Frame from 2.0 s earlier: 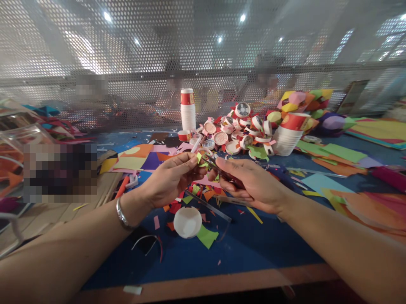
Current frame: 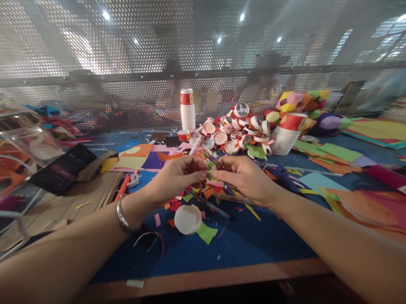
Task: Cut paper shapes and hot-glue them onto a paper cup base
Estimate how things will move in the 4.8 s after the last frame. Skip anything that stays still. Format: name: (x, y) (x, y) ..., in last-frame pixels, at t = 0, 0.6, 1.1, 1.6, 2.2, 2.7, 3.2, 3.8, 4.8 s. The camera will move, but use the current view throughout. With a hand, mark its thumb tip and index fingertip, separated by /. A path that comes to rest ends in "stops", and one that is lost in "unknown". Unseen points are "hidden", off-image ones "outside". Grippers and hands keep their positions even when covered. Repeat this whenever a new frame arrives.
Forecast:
small green paper piece: (209, 175) (209, 165) (207, 172) (204, 171) (200, 174) (198, 162) (197, 161) (201, 166) (203, 160)
left hand: (211, 173)/(208, 169) (210, 172)/(205, 170) (208, 172)/(204, 176) (208, 176)/(201, 177) (204, 178)/(193, 178) (199, 163)/(191, 165) (200, 161)/(190, 168) (203, 161)/(197, 169) (200, 161)/(200, 163)
right hand: (209, 173)/(215, 177) (208, 171)/(212, 176) (207, 171)/(210, 175) (205, 173)/(205, 175) (201, 173)/(200, 175) (200, 164)/(202, 168) (200, 169)/(201, 164) (201, 171)/(202, 168) (205, 165)/(208, 168)

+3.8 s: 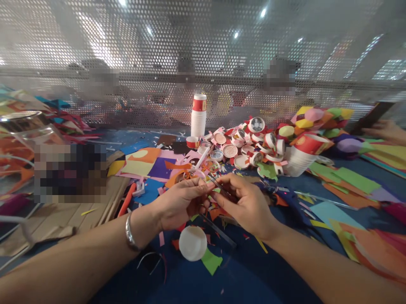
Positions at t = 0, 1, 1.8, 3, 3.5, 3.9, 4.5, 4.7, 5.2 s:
left hand: (217, 186)/(209, 191) (214, 185)/(213, 185) (213, 185)/(210, 182) (219, 193)/(206, 176) (219, 192)/(203, 177) (219, 191)/(203, 177) (215, 194)/(201, 180) (216, 192)/(202, 180) (217, 191)/(202, 179)

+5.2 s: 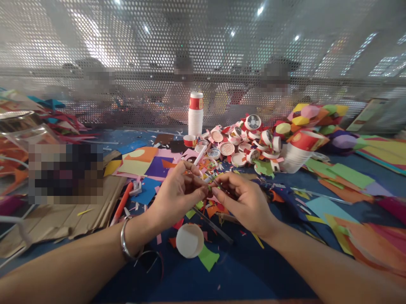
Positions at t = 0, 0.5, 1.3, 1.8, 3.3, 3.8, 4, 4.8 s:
small metal scissors: (219, 185) (217, 186) (217, 186) (217, 187) (220, 183) (227, 180) (226, 181) (231, 183)
small green paper piece: (211, 185) (209, 186) (208, 187) (209, 188) (212, 188) (211, 187) (211, 190) (218, 194)
left hand: (213, 188)/(198, 177) (209, 187)/(197, 177) (208, 189)/(198, 178) (209, 190)/(196, 180) (210, 195)/(203, 182) (207, 190)/(196, 178) (208, 194)/(199, 180) (216, 203)/(209, 191)
right hand: (212, 191)/(213, 188) (211, 191)/(210, 188) (210, 193)/(211, 188) (210, 195)/(210, 191) (212, 191)/(215, 191) (217, 188)/(221, 188) (214, 191)/(218, 189) (221, 191)/(234, 203)

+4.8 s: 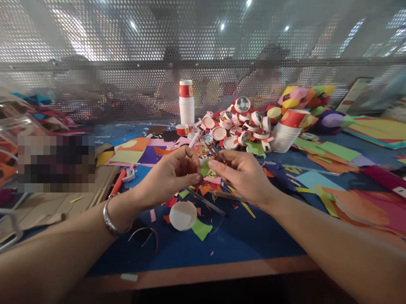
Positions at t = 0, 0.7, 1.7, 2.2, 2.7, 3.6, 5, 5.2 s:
small metal scissors: (216, 155) (218, 155) (220, 155) (218, 158) (219, 162) (218, 163) hidden hidden
small green paper piece: (204, 167) (207, 168) (207, 169) (196, 157) (200, 163) (202, 165) hidden hidden
left hand: (204, 177)/(196, 166) (209, 176)/(203, 167) (206, 173)/(207, 165) (198, 164)/(198, 151) (202, 167)/(202, 155) (202, 171)/(206, 158) (196, 176)/(196, 174) (190, 177)/(194, 175)
right hand: (207, 163)/(221, 175) (209, 161)/(215, 171) (209, 165)/(214, 170) (215, 157)/(219, 174) (206, 169)/(218, 182) (205, 171)/(207, 180) (215, 159)/(229, 172) (214, 161)/(226, 172)

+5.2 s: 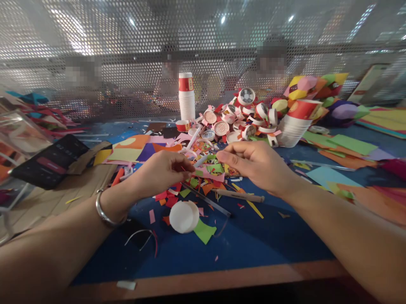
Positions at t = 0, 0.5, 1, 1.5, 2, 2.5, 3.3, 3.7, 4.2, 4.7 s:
small metal scissors: hidden hidden hidden hidden hidden hidden (224, 168) (223, 165) (231, 157) (231, 162)
green paper strip: hidden hidden hidden (200, 176) (209, 176) (211, 177) (211, 177) (211, 177) hidden hidden
left hand: (190, 175)/(195, 173) (194, 181)/(197, 182) (191, 176)/(195, 177) (198, 166)/(198, 163) (208, 166)/(202, 163) (204, 172)/(204, 168) (209, 170)/(207, 172) (206, 164)/(205, 166) (194, 171)/(194, 172) (195, 175)/(204, 175)
right hand: (216, 157)/(230, 169) (214, 160)/(223, 169) (213, 161)/(222, 169) (212, 163)/(221, 171) (205, 177)/(210, 177) (208, 178)/(213, 178) (208, 179)/(212, 180) (209, 175)/(213, 179) (218, 165)/(224, 169) (224, 170)/(228, 174)

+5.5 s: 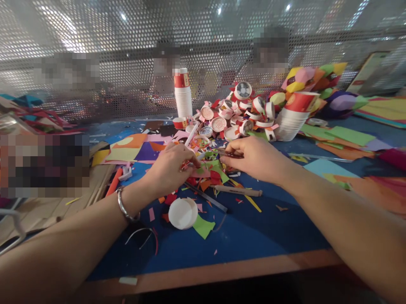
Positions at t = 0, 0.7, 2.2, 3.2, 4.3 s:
small metal scissors: (230, 155) (228, 157) (226, 160) (229, 159) (225, 179)
left hand: (194, 167)/(199, 168) (194, 171)/(199, 173) (175, 172)/(172, 174) (185, 179)/(180, 183) (159, 204)/(146, 207)
right hand: (221, 159)/(232, 164) (219, 161)/(229, 165) (219, 164)/(227, 166) (221, 164)/(229, 167) (219, 185)/(230, 187)

